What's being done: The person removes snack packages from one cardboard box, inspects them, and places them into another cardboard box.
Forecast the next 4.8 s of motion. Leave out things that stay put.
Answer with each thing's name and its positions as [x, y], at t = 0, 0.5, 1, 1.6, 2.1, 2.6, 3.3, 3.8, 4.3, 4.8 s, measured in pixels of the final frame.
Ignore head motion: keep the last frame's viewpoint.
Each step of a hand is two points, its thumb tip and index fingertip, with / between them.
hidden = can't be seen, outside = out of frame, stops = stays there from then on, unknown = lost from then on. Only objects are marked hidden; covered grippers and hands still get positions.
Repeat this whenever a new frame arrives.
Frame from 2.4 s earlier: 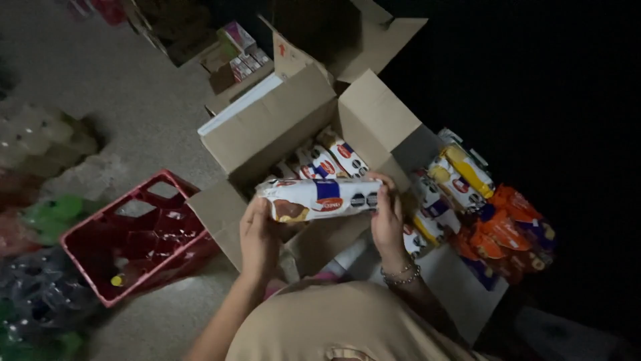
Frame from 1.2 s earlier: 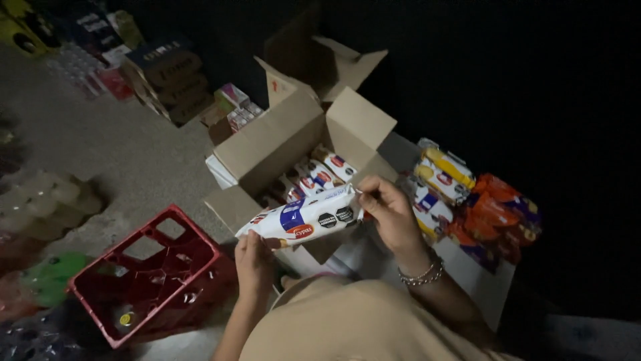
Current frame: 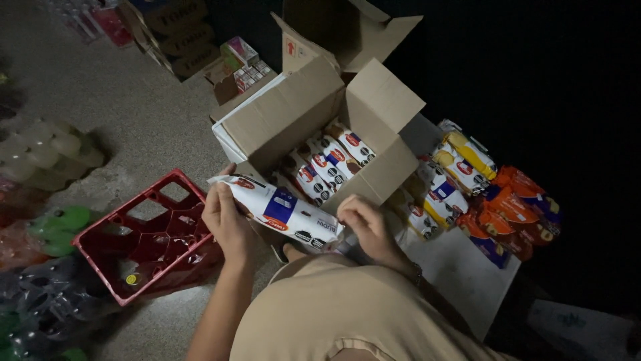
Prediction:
white and red chocolate cookie pack: [280, 211] [281, 206] [311, 190] [341, 98] [346, 126] [348, 138] [354, 134] stops
white and yellow cookie pack: [418, 217] [418, 217] [418, 217] [418, 217] [418, 217] [427, 203] [442, 180] [385, 189] [350, 176] [340, 186]
left hand: [223, 184]/[234, 173] [212, 185]/[225, 172] [241, 186]/[259, 206] [321, 100]/[305, 85] [351, 126]/[333, 121] [336, 147]/[339, 142] [359, 178]/[364, 172] [358, 166]/[363, 154] [304, 162]/[310, 156] [281, 171]/[294, 181]
right hand: [342, 211]/[341, 222] [346, 217]/[350, 222] [389, 165]/[379, 178] [387, 127]/[414, 112] [451, 180]/[441, 175] [425, 193]/[419, 194] [431, 197]/[464, 189] [387, 201]/[409, 178] [398, 176]/[400, 168] [396, 191]/[404, 188]

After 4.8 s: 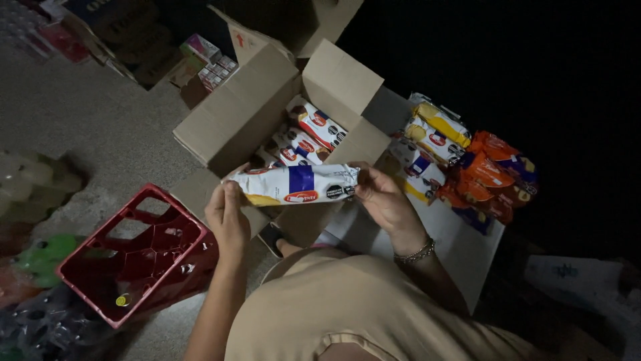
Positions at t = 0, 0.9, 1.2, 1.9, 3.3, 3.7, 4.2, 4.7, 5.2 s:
white and yellow cookie pack: [294, 185] [283, 190] [284, 187] [283, 180] [299, 187] [290, 174] [300, 133] [299, 131] [309, 139]
left hand: [230, 178]/[246, 186] [221, 179]/[237, 197] [217, 185]/[230, 197] [213, 176]/[232, 202] [225, 169]/[237, 194] [234, 150]/[233, 142] [262, 135]/[263, 128] [299, 130]/[286, 134] [305, 153]/[300, 149]
right hand: [344, 183]/[353, 179] [338, 187]/[339, 180] [351, 171]/[352, 172] [351, 166]/[349, 169] [369, 170]/[359, 182] [344, 151]/[335, 162] [351, 136]/[348, 139] [369, 148]/[366, 146] [392, 158]/[391, 153]

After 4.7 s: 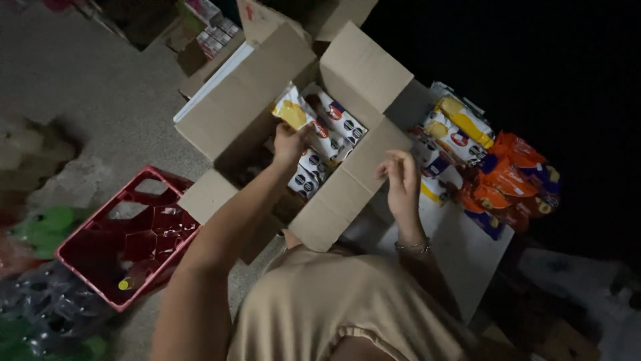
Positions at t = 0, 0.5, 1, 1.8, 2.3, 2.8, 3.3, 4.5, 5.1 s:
white and yellow cookie pack: [311, 124] [322, 135] [318, 139] stops
white and red chocolate cookie pack: [437, 164] [437, 164] [439, 164] [434, 177] [332, 224] [321, 198] [325, 210] [324, 215] [336, 224]
left hand: [312, 123]/[297, 125] [318, 150]/[313, 145] [314, 171]/[308, 168] [316, 205]/[322, 200] [280, 226]/[295, 218] [285, 207]/[280, 200] [270, 206]/[280, 189] [264, 209]/[279, 200] [263, 201]/[282, 209]
right hand: [393, 159]/[389, 154] [416, 168]/[415, 161] [428, 179]/[453, 162] [426, 199]/[417, 187] [345, 252]/[351, 197] [378, 200]/[404, 159] [404, 199]/[382, 175] [397, 196]/[399, 194] [421, 206]/[420, 206]

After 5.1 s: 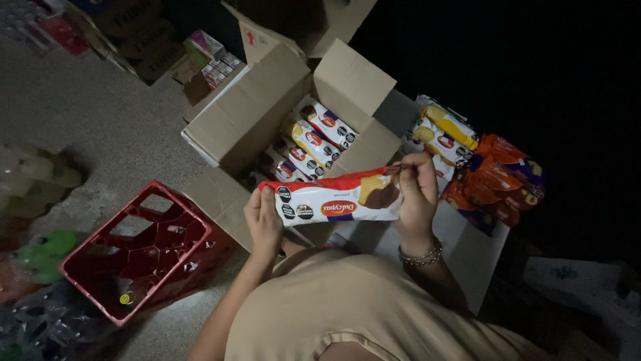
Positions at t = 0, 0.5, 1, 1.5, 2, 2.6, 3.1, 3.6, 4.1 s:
white and red chocolate cookie pack: [333, 198] [342, 147] [271, 121] [294, 162] [288, 157] [300, 156] [295, 157] stops
white and yellow cookie pack: [423, 191] [423, 191] [423, 191] [423, 191] [423, 191] [411, 174] [430, 143] [330, 192] [313, 186]
left hand: [265, 184]/[283, 192] [279, 156]/[278, 139] [291, 128]/[246, 114] [294, 177]/[288, 182] [324, 164]/[313, 156] [318, 186]/[328, 163] [346, 197]/[341, 159] [284, 190]/[295, 154] [255, 171]/[273, 163]
right hand: [405, 167]/[405, 170] [403, 141]/[399, 139] [366, 145]/[376, 133] [371, 150]/[377, 139] [413, 168]/[414, 166] [408, 197]/[424, 186] [413, 176]/[445, 159] [348, 211]/[360, 180] [345, 205]/[354, 180]

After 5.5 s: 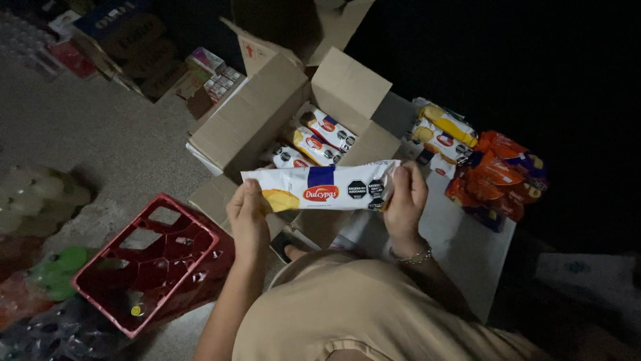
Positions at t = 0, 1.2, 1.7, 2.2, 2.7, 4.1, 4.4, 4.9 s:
white and yellow cookie pack: [320, 188] [288, 187] [291, 184] stops
white and yellow cookie pack: [441, 141] [441, 141] [441, 141] [436, 135] [414, 128] [316, 189] [312, 192] [305, 193]
left hand: [250, 174]/[272, 189] [260, 170]/[259, 155] [281, 184]/[273, 179] [297, 206]/[299, 202] [337, 181]/[341, 165] [258, 181]/[279, 183] [249, 192]/[266, 182] [229, 197]/[253, 209]
right hand: [397, 165]/[393, 180] [382, 174]/[380, 170] [403, 156]/[404, 154] [428, 143]/[453, 129] [409, 145]/[444, 127] [376, 193]/[379, 173] [375, 187]/[372, 180] [381, 175]/[376, 181]

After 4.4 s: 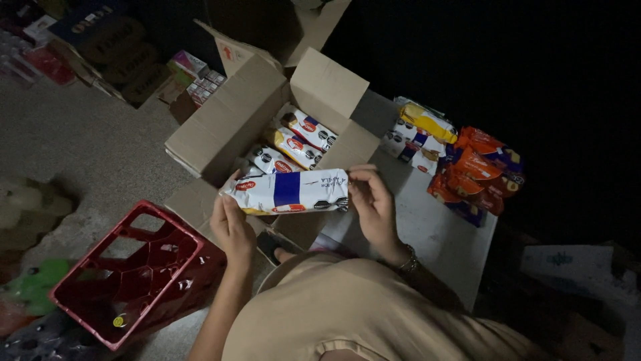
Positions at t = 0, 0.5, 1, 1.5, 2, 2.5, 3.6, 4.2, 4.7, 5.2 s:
white and yellow cookie pack: [288, 192] [280, 194] [281, 196] [259, 149] [254, 185] [264, 207] [254, 187] [254, 187] [254, 187] hidden
white and yellow cookie pack: [429, 122] [429, 122] [429, 122] [429, 122] [429, 122] [429, 122] [414, 99] [321, 169] [277, 176] [274, 188]
left hand: [222, 194]/[241, 183] [200, 200]/[227, 211] [201, 200]/[220, 230] [185, 127]/[201, 134] [243, 168]/[240, 163] [254, 191]/[251, 189] [251, 198]/[256, 184] [268, 160]/[279, 142] [208, 170]/[235, 167] [203, 196]/[220, 182]
right hand: [351, 185]/[348, 177] [356, 172]/[352, 179] [362, 161]/[361, 164] [327, 144]/[325, 139] [335, 170]/[334, 164] [367, 158]/[365, 158] [416, 114]/[432, 96] [321, 176]/[321, 159] [335, 176]/[340, 161] [330, 182]/[336, 167]

